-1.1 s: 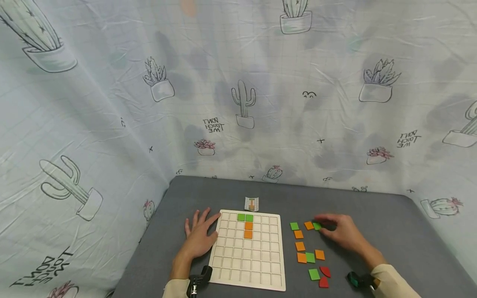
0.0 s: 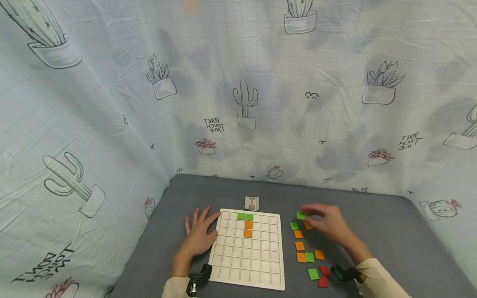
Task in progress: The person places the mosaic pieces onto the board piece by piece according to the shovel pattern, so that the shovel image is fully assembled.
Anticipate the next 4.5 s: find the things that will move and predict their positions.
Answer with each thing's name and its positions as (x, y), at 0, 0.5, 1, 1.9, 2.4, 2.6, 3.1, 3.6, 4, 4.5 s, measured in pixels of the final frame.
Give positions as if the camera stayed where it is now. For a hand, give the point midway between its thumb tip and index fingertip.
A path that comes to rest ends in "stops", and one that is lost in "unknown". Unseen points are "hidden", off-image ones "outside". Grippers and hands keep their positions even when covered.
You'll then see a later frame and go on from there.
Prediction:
green square tile: (300, 215) (281, 212) (265, 215) (257, 218) stops
right hand: (301, 217) (281, 213) (265, 215) (255, 218) (256, 221) (259, 221) (273, 222) (291, 229) (304, 229) (307, 228)

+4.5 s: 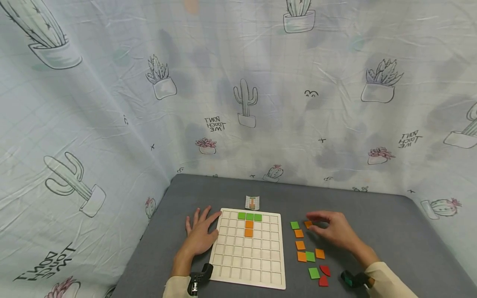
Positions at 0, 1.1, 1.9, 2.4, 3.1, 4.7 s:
orange square tile: (308, 223) (309, 224) (310, 224) (301, 225) (282, 225) (254, 232)
right hand: (307, 225) (310, 224) (310, 225) (302, 226) (282, 226) (254, 233)

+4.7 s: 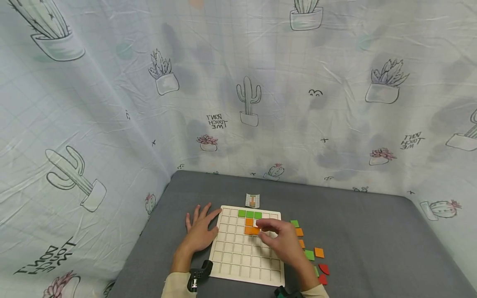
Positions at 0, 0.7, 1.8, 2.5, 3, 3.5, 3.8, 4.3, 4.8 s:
orange square tile: (255, 230) (249, 238) stops
right hand: (255, 231) (248, 238) (246, 241) (246, 240) (259, 238) (288, 236) (308, 235) (323, 242) (324, 248)

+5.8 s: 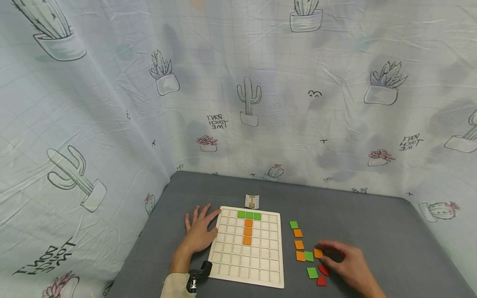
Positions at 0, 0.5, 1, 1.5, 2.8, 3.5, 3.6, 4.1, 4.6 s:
orange square tile: (318, 253) (318, 253) (319, 250) (314, 245) (276, 233) (260, 240) (257, 242) (251, 246) (247, 249)
right hand: (317, 254) (317, 256) (319, 253) (315, 248) (277, 235) (260, 241) (258, 243) (250, 249) (246, 252)

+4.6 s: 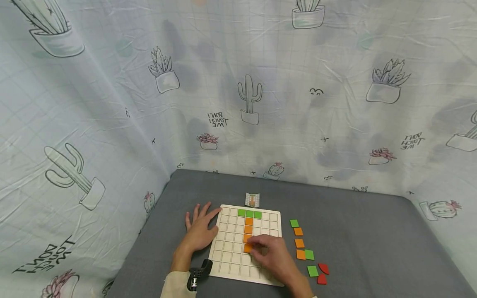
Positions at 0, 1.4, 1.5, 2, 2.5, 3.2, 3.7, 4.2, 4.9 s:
right hand: (247, 250) (247, 249) (249, 248) (268, 242) (287, 231) (301, 227) (299, 231) stops

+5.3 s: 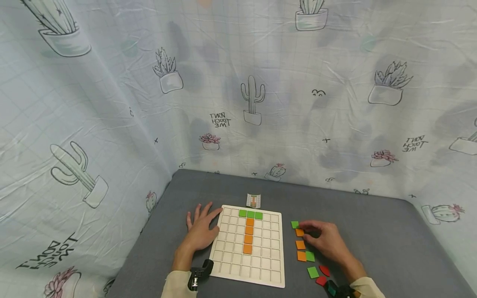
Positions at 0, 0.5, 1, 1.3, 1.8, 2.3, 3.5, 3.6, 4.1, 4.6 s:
orange square tile: (300, 233) (305, 232) (299, 236) (290, 239) (277, 242) (267, 244) (256, 249) stops
right hand: (300, 233) (306, 233) (299, 239) (291, 240) (277, 243) (268, 245) (255, 252) stops

